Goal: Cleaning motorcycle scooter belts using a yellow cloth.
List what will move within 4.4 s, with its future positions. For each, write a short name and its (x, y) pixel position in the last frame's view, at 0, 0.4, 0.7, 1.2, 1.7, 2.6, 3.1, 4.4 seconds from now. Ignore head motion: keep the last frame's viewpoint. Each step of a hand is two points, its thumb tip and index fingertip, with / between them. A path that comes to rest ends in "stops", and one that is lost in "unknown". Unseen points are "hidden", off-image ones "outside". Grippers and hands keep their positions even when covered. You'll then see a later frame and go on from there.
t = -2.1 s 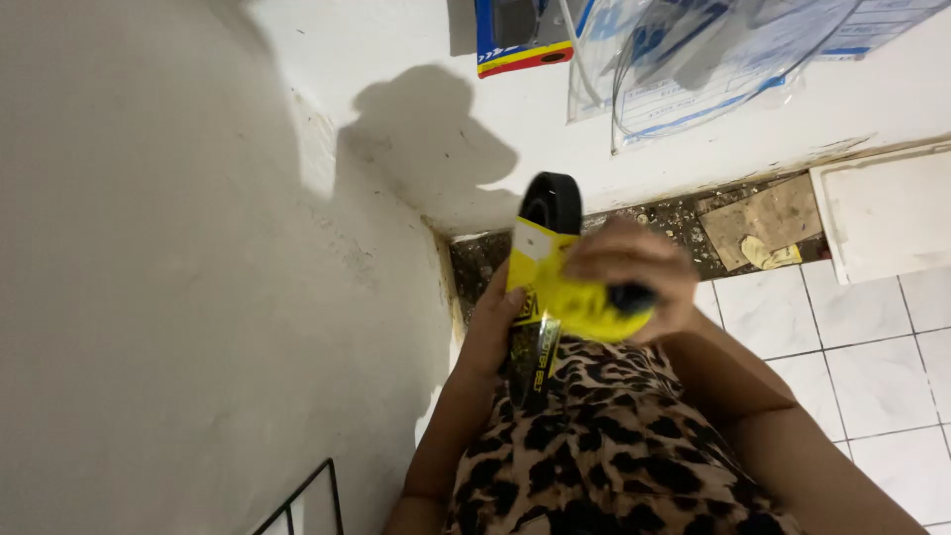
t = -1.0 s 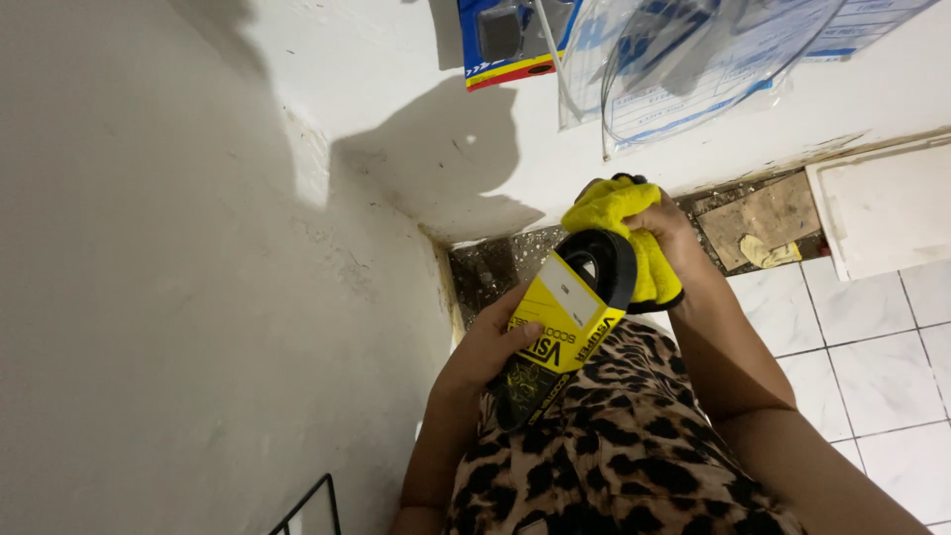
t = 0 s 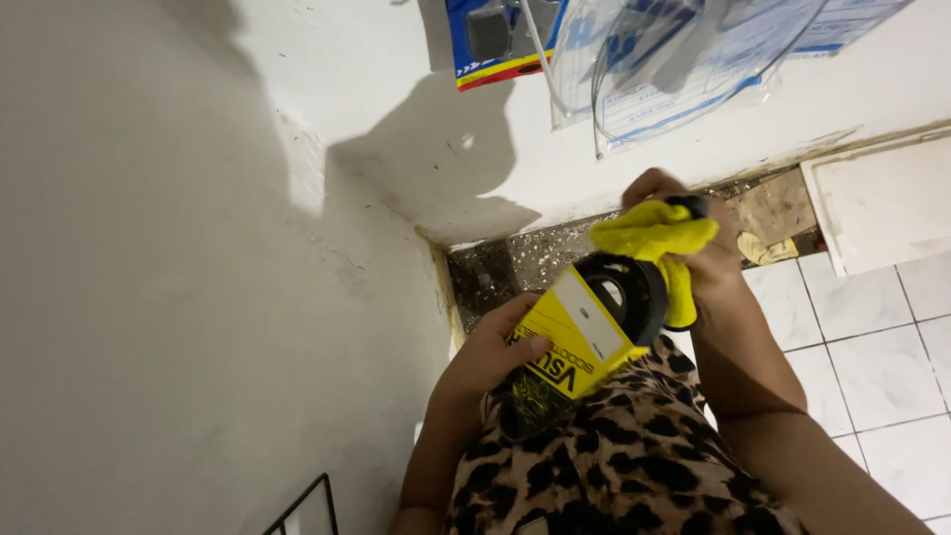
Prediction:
scooter belt in yellow sleeve: (580, 336) (534, 273) (514, 271) (498, 270) (502, 260) (447, 249) (428, 257) (436, 261)
yellow cloth: (655, 245) (569, 361) (532, 395) (523, 387) (533, 369) (519, 342) (516, 362) (529, 329)
left hand: (550, 348)/(557, 313) (526, 284)/(520, 263) (530, 308)/(545, 285) (447, 269)/(525, 245) (449, 259)/(531, 244) (412, 286)/(446, 241) (405, 298)/(428, 255) (418, 296)/(444, 254)
right hand: (665, 257)/(636, 236) (554, 360)/(548, 336) (536, 400)/(509, 380) (531, 397)/(507, 377) (543, 368)/(510, 361) (522, 356)/(504, 322) (513, 380)/(504, 350) (526, 348)/(519, 307)

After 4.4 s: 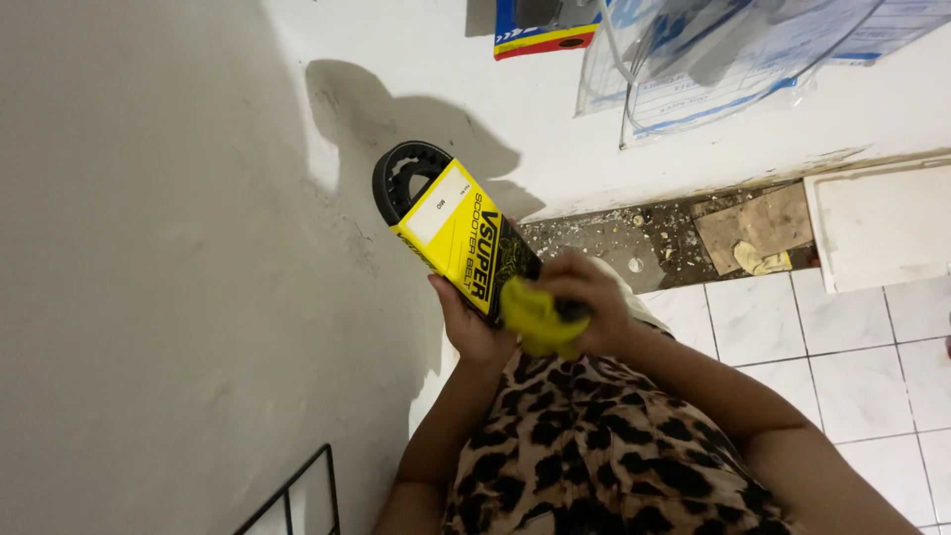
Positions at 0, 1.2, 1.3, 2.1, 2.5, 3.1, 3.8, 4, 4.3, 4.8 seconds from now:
scooter belt in yellow sleeve: (458, 238) (496, 244) (504, 245) (597, 196) (634, 180) (560, 176) (580, 229) (578, 212) (567, 209) (582, 225)
yellow cloth: (542, 317) (590, 286) (595, 283) (731, 204) (739, 214) (661, 222) (672, 196) (616, 231) (575, 258) (623, 231)
left hand: (436, 272)/(466, 232) (455, 275)/(501, 243) (457, 267)/(508, 245) (541, 218)/(601, 203) (578, 205)/(633, 184) (503, 212)/(541, 169) (543, 255)/(565, 223) (535, 244)/(557, 219) (529, 240)/(549, 225) (540, 268)/(552, 229)
right hand: (537, 336)/(534, 294) (581, 275)/(591, 256) (585, 273)/(595, 252) (733, 174)/(740, 165) (729, 184)/(743, 178) (657, 199)/(668, 183) (677, 180)/(690, 166) (615, 232)/(652, 220) (564, 254)/(568, 240) (610, 255)/(629, 210)

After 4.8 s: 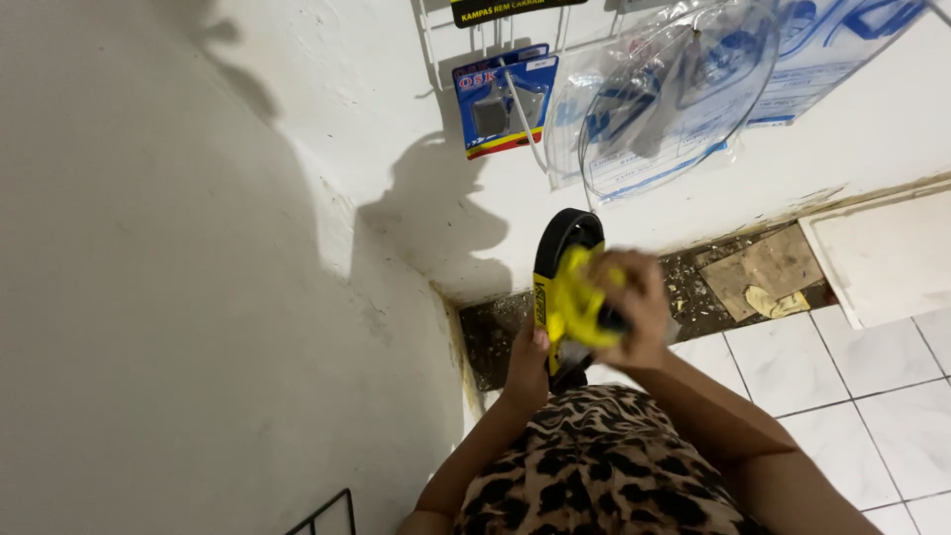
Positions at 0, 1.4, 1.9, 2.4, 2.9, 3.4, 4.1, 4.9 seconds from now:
scooter belt in yellow sleeve: (562, 294) (572, 292) (563, 315) (563, 295) (540, 312) (564, 307) (554, 316) (568, 315)
yellow cloth: (582, 300) (573, 333) (621, 294) (566, 335) (605, 296) (585, 323) (624, 302) (611, 310)
left hand: (531, 336)/(538, 301) (552, 339)/(566, 312) (532, 349)/(551, 294) (539, 339)/(542, 301) (498, 343)/(517, 303) (537, 350)/(549, 305) (515, 350)/(529, 310) (548, 348)/(557, 299)
right hand: (575, 321)/(584, 282) (580, 367)/(574, 324) (623, 284)/(628, 268) (562, 363)/(560, 321) (597, 287)/(604, 266) (579, 363)/(577, 309) (619, 305)/(628, 270) (601, 321)/(611, 279)

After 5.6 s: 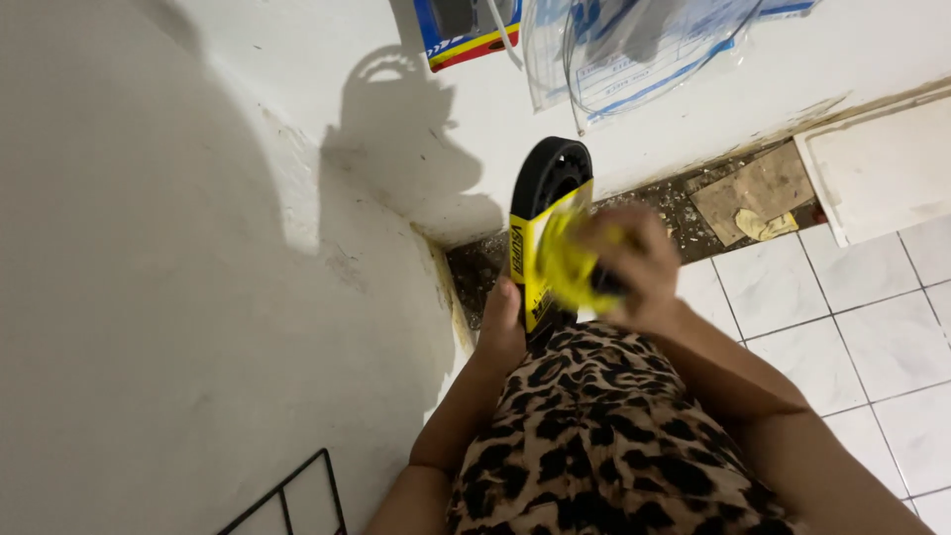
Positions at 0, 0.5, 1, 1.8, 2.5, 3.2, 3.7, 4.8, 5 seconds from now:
scooter belt in yellow sleeve: (545, 242) (544, 244) (519, 238) (482, 232) (450, 242) (426, 246) (426, 254) (432, 250) (426, 243)
yellow cloth: (576, 262) (533, 335) (527, 341) (543, 321) (559, 282) (539, 319) (545, 300) (560, 270) (526, 348)
left hand: (510, 283)/(531, 235) (507, 296)/(522, 253) (476, 286)/(518, 260) (447, 281)/(486, 229) (450, 294)/(439, 239) (434, 298)/(428, 244) (418, 311)/(422, 235) (421, 303)/(429, 230) (423, 292)/(428, 235)
right hand: (585, 302)/(575, 246) (537, 329)/(522, 327) (534, 354)/(510, 331) (530, 326)/(525, 303) (548, 286)/(552, 257) (536, 326)/(527, 299) (538, 310)/(537, 276) (547, 276)/(550, 243) (520, 365)/(511, 329)

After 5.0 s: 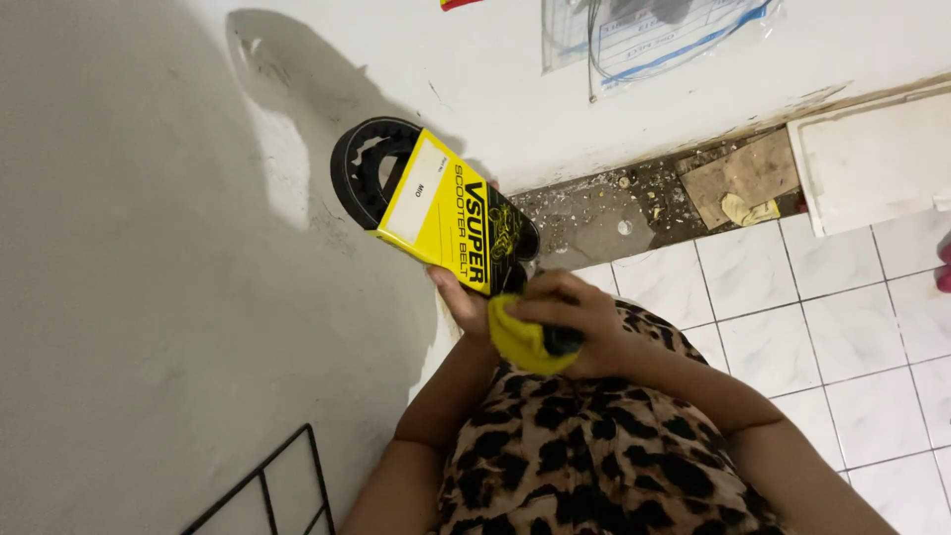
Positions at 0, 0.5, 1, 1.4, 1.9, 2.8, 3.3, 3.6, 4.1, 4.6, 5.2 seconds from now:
scooter belt in yellow sleeve: (435, 211) (452, 213) (497, 210) (545, 242) (561, 234) (568, 268) (595, 323) (590, 294) (497, 233) (557, 258) (539, 233)
yellow cloth: (530, 334) (538, 326) (638, 269) (606, 274) (584, 309) (661, 205) (588, 239) (688, 216) (539, 354) (627, 226) (544, 264)
left hand: (428, 265)/(438, 202) (441, 264)/(445, 204) (462, 231)/(468, 196) (514, 226)/(542, 227) (532, 222)/(555, 213) (557, 251)/(560, 233) (566, 304)/(584, 297) (559, 273)/(580, 269) (477, 221)/(531, 228) (527, 227)/(581, 260) (501, 237)/(536, 239)
right hand: (522, 351)/(518, 313) (548, 358)/(529, 301) (629, 287)/(635, 232) (603, 302)/(596, 243) (574, 321)/(566, 283) (658, 199)/(653, 193) (662, 204)/(647, 175) (686, 215)/(671, 179) (551, 374)/(523, 336) (625, 210)/(632, 190) (530, 270)/(542, 265)

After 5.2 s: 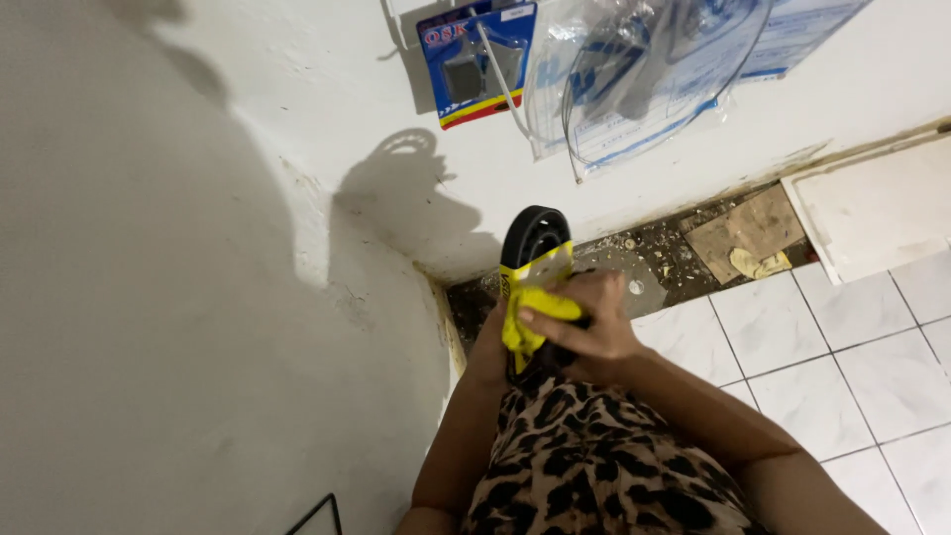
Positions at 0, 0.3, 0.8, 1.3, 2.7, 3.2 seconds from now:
scooter belt in yellow sleeve: (535, 287) (534, 290) (536, 279) (540, 293) (526, 285) (506, 271)
yellow cloth: (536, 317) (543, 280) (526, 276) (565, 224) (547, 257) (516, 323)
left hand: (499, 294)/(534, 292) (509, 316)/(540, 305) (497, 301)/(523, 279) (498, 301)/(529, 287) (472, 292)/(516, 284) (469, 305)/(513, 286)
right hand: (525, 323)/(535, 317) (532, 318)/(528, 286) (514, 315)/(517, 287) (562, 233)/(572, 193) (543, 282)/(550, 261) (521, 336)/(531, 325)

